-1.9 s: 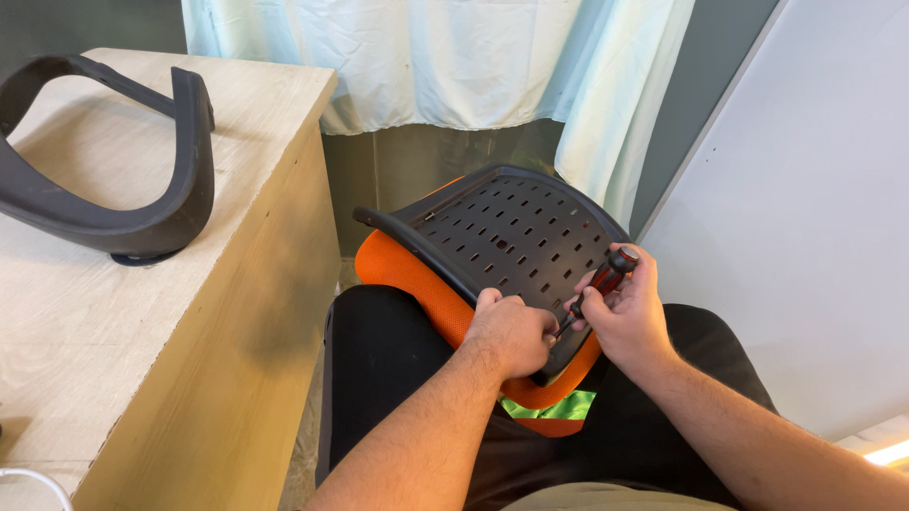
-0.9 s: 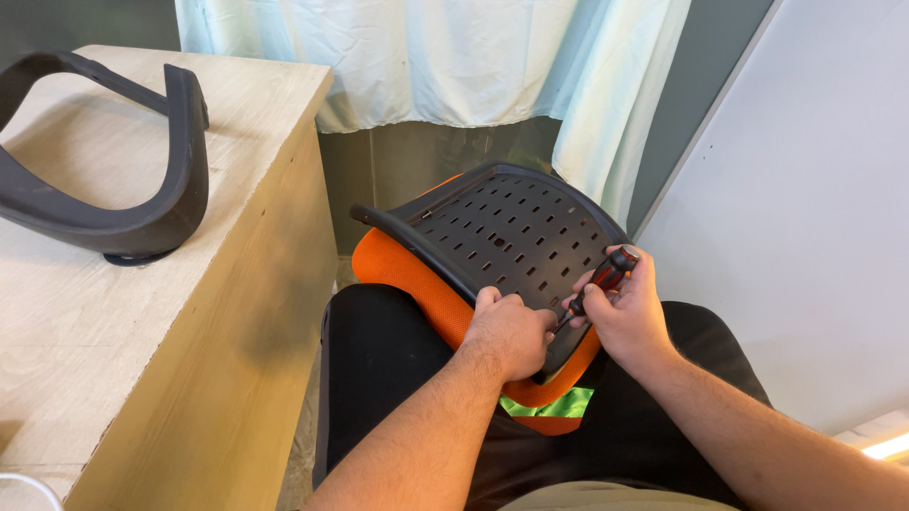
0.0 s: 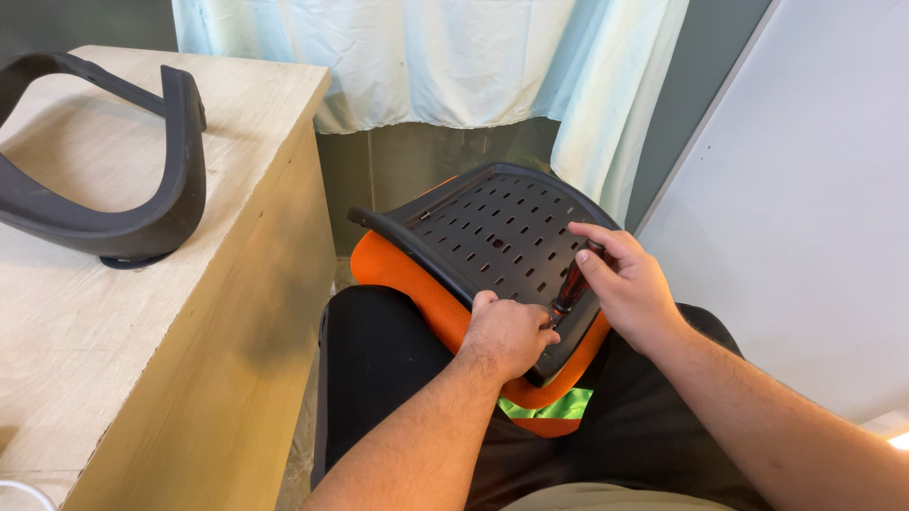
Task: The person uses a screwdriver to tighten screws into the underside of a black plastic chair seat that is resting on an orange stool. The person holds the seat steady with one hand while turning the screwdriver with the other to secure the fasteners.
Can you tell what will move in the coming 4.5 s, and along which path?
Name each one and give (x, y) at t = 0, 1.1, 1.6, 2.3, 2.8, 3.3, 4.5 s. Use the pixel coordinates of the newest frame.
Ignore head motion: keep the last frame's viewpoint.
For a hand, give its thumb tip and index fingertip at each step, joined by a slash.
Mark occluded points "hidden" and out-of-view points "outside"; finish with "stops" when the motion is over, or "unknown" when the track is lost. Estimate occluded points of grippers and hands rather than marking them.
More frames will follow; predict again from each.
left hand: (560, 334)/(541, 340) (587, 300)/(579, 281) (583, 307)/(572, 292) (577, 313)/(569, 300) (578, 314)/(568, 299) (575, 316)/(566, 303) (571, 317)/(566, 301)
right hand: (583, 257)/(574, 231) (600, 246)/(584, 230) (601, 250)/(586, 235) (603, 255)/(590, 239) (613, 258)/(590, 239) (601, 260)/(588, 239) (595, 249)/(580, 232)

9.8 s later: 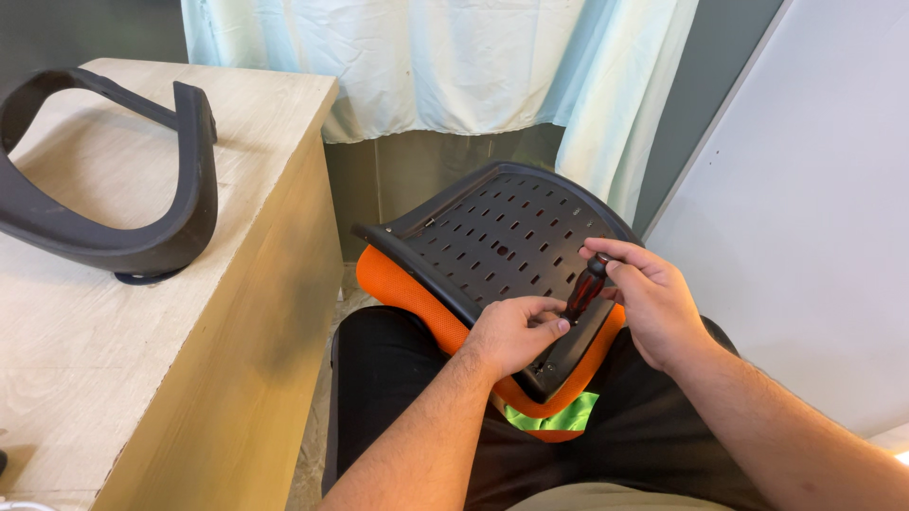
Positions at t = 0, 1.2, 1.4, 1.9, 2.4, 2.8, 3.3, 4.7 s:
right hand: (612, 264)/(588, 247) (606, 263)/(588, 244) (603, 264)/(591, 239) (599, 266)/(585, 246) (596, 262)/(582, 247) (600, 265)/(584, 240) (590, 265)/(576, 249) (608, 260)/(590, 237)

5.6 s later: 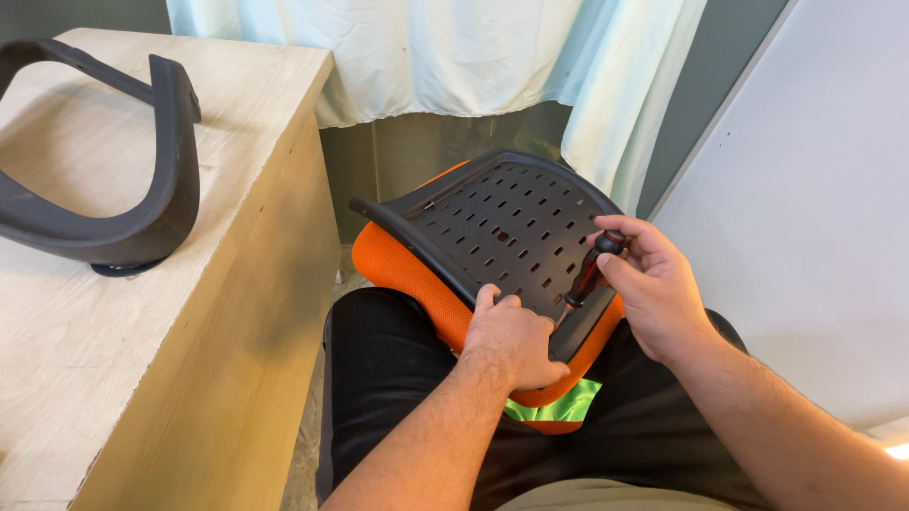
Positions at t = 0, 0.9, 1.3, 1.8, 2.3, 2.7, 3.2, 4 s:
left hand: (560, 374)/(536, 345) (560, 366)/(533, 342) (551, 347)/(529, 345) stops
right hand: (604, 259)/(598, 224) (614, 240)/(607, 207) (609, 237)/(600, 215) (615, 240)/(598, 216) (602, 243)/(594, 217) (606, 242)/(596, 221) (615, 244)/(597, 216) (604, 241)/(593, 217)

